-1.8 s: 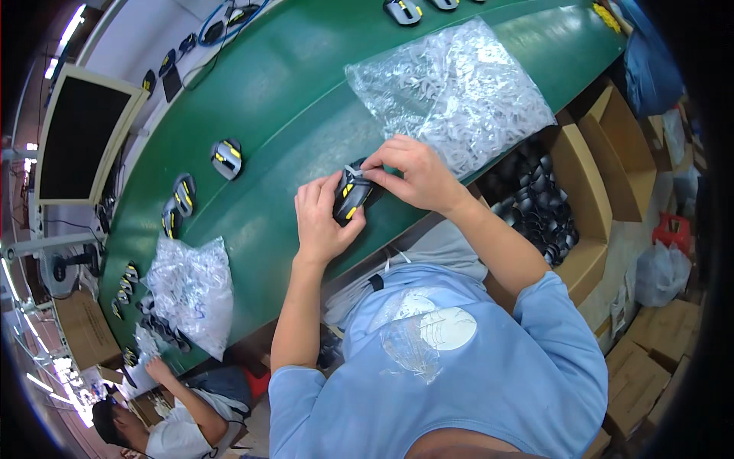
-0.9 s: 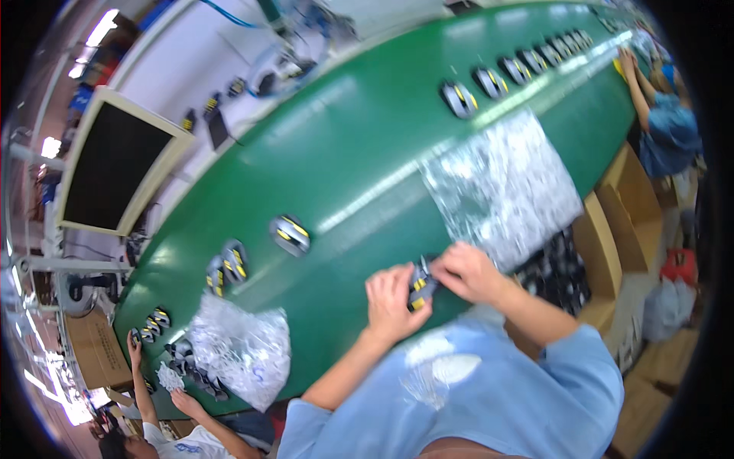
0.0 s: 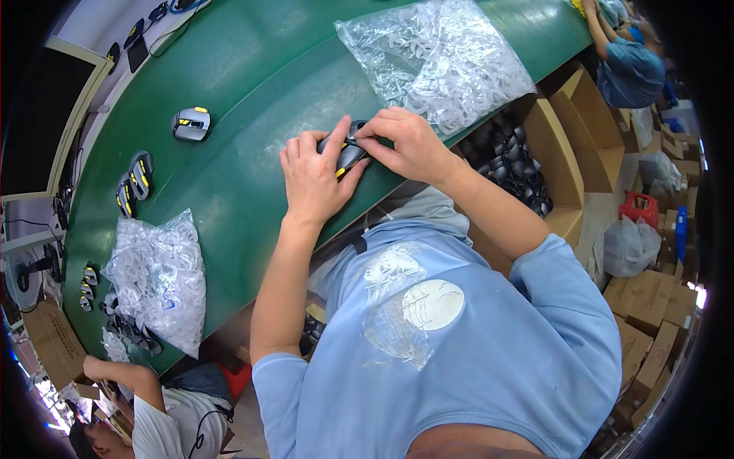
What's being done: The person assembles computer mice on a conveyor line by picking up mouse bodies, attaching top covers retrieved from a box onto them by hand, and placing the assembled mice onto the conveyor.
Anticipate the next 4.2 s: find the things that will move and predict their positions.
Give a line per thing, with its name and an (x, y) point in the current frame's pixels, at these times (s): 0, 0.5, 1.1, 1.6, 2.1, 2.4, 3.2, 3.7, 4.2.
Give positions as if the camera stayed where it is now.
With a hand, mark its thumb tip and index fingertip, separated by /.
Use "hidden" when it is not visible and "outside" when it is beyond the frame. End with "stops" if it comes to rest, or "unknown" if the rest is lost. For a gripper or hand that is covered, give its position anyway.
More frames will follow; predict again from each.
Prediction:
grey and yellow mouse body: (345, 149) (344, 151) (320, 171) (327, 143) (322, 135) (324, 141) (332, 140) (330, 139) (278, 118)
grey mouse top cover: hidden hidden (463, 189) (483, 101) (343, 123) (338, 134) (352, 134) (351, 136) (299, 113)
left hand: (359, 160)/(345, 119) (345, 161)/(338, 125) (326, 181)/(316, 138) (326, 160)/(310, 112) (338, 159)/(319, 115) (345, 160)/(325, 116) (367, 151)/(348, 117) (357, 149)/(338, 116) (337, 33)/(309, 13)
right hand: (365, 141)/(363, 136) (365, 179)/(346, 149) (459, 197)/(469, 191) (496, 135)/(504, 100) (358, 132)/(347, 112) (349, 138)/(338, 124) (350, 135)/(381, 129) (352, 134)/(370, 124) (435, 109)/(433, 105)

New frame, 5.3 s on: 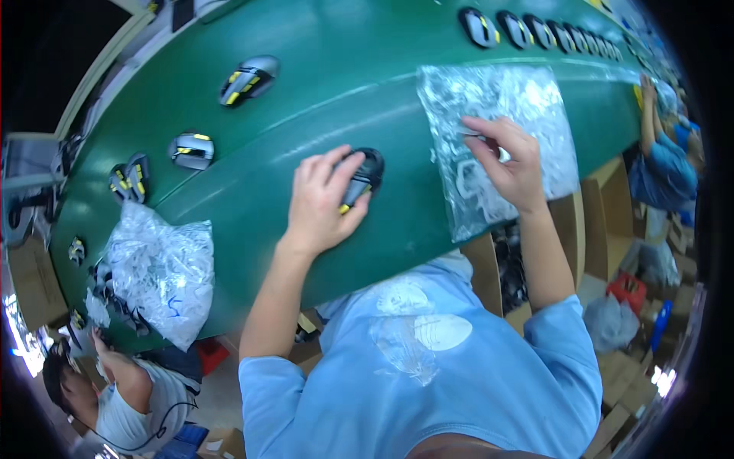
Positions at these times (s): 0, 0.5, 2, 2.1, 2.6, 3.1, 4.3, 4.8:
grey and yellow mouse body: (359, 179) (360, 179) (368, 178) (363, 178) (349, 176) (321, 175) (357, 196) (362, 194)
grey mouse top cover: hidden hidden hidden hidden hidden hidden (381, 190) (395, 193)
translucent plastic insert: (473, 135) (369, 169) (366, 177) hidden hidden hidden hidden hidden
left hand: (361, 195)/(362, 154) (367, 193)/(355, 142) (364, 195)/(360, 158) (357, 190)/(354, 154) (344, 189)/(339, 149) (322, 183)/(311, 148) (354, 211)/(359, 168) (362, 210)/(361, 167)
right hand: (470, 146)/(465, 132) (378, 174)/(372, 161) (386, 204)/(372, 179) (382, 208)/(359, 175) (363, 216)/(353, 177) (411, 263)/(409, 246) (395, 189)/(373, 174) (391, 210)/(382, 169)

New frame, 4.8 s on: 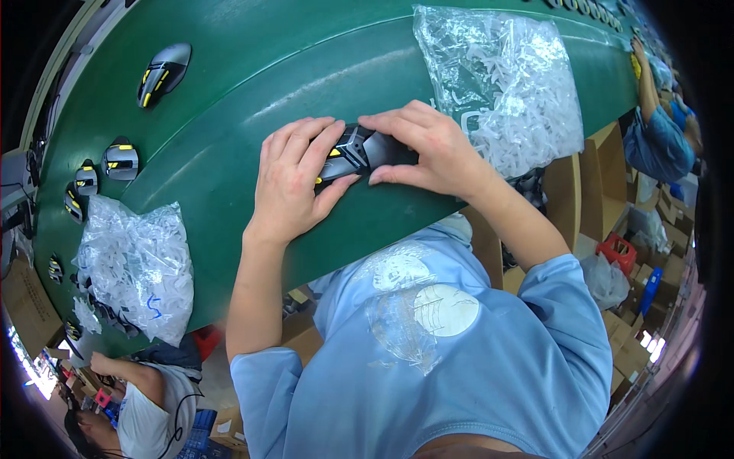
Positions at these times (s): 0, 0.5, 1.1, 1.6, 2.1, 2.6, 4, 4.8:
grey and yellow mouse body: (344, 155) (343, 156) (346, 154) (349, 153) (350, 153) (348, 170) (350, 166) (168, 45)
grey mouse top cover: (383, 149) (370, 148) (371, 143) (374, 142) (370, 144) (366, 161) (369, 156) (180, 31)
right hand: (379, 169)/(365, 123) (374, 168)/(352, 122) (382, 165)/(370, 126) (387, 161)/(375, 125) (385, 159)/(372, 129) (388, 164)/(377, 144) (413, 2)/outside (475, 105)/(481, 101)

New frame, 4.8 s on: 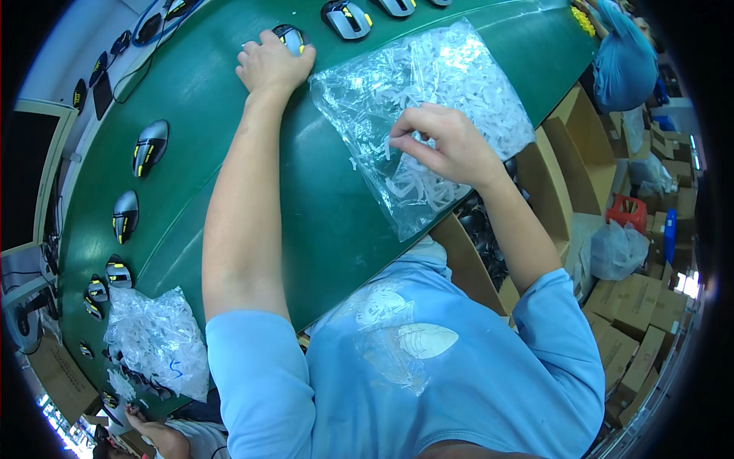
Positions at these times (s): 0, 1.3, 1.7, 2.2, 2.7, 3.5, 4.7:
grey and yellow mouse body: (289, 40) (285, 217) (267, 221) (265, 220) (311, 222) stops
grey mouse top cover: hidden hidden hidden hidden (454, 177) (328, 211) (325, 211)
translucent plastic insert: (393, 145) (295, 209) hidden hidden hidden hidden hidden
left hand: (314, 47)/(261, 37) (296, 228)/(273, 193) (278, 228)/(258, 194) (277, 228)/(256, 194) (307, 240)/(294, 193) (319, 241)/(304, 193) (329, 241)/(306, 191)
right hand: (395, 146)/(401, 139) (319, 240)/(300, 221) (476, 184)/(478, 181) (446, 208)/(449, 195) (473, 181)/(469, 161) (342, 226)/(316, 196) (345, 219)/(326, 199)

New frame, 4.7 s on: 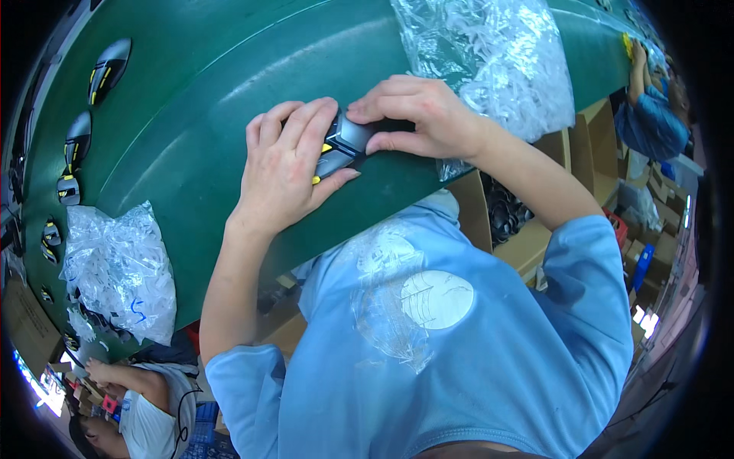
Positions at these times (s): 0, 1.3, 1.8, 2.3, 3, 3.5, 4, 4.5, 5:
grey and yellow mouse body: (337, 145) (347, 151) (348, 151) (343, 150) (337, 149) (113, 48) stops
grey and yellow mouse body: outside outside outside outside outside outside outside (305, 121) (295, 125)
grey mouse top cover: (357, 131) (364, 137) (357, 137) (357, 137) (357, 137) (123, 30) stops
translucent plastic insert: hidden hidden hidden hidden hidden hidden (442, 115) (489, 68) (364, 169)
left hand: (344, 169)/(333, 104) (377, 154)/(354, 108) (371, 159)/(346, 114) (367, 156)/(346, 114) (356, 156)/(338, 118) outside (296, 1)/outside (310, 146)/(298, 90) (352, 177)/(341, 175)
right hand: (373, 147)/(356, 119) (386, 145)/(374, 121) (382, 146)/(368, 125) (230, 126)/(215, 73) (562, 26)/outside (458, 82)/(454, 71) (449, 118)/(452, 100) (474, 69)/(479, 66) (372, 169)/(369, 153)

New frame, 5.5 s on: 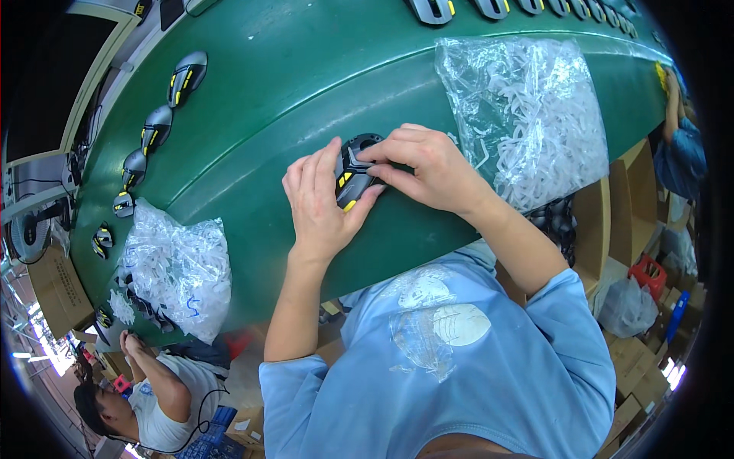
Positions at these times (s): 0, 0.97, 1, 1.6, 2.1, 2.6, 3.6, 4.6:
grey and yellow mouse body: (357, 170) (366, 167) (364, 166) (327, 165) (346, 175) (362, 196) (362, 202) (370, 201)
grey mouse top cover: hidden hidden hidden hidden (566, 215) (377, 180) (385, 190) (389, 187)
left hand: (375, 190)/(338, 140) (365, 181)/(348, 142) (364, 181)/(348, 142) (323, 170)/(309, 136) (345, 186)/(330, 144) (366, 206)/(350, 161) (372, 214)/(351, 162) (382, 209)/(359, 163)
right hand: (377, 171)/(370, 161) (397, 232)/(362, 196) (395, 234)/(359, 197) (523, 220)/(525, 212) (559, 219)/(562, 217) (402, 191)/(395, 169) (395, 210)/(367, 171) (398, 203)/(379, 174)

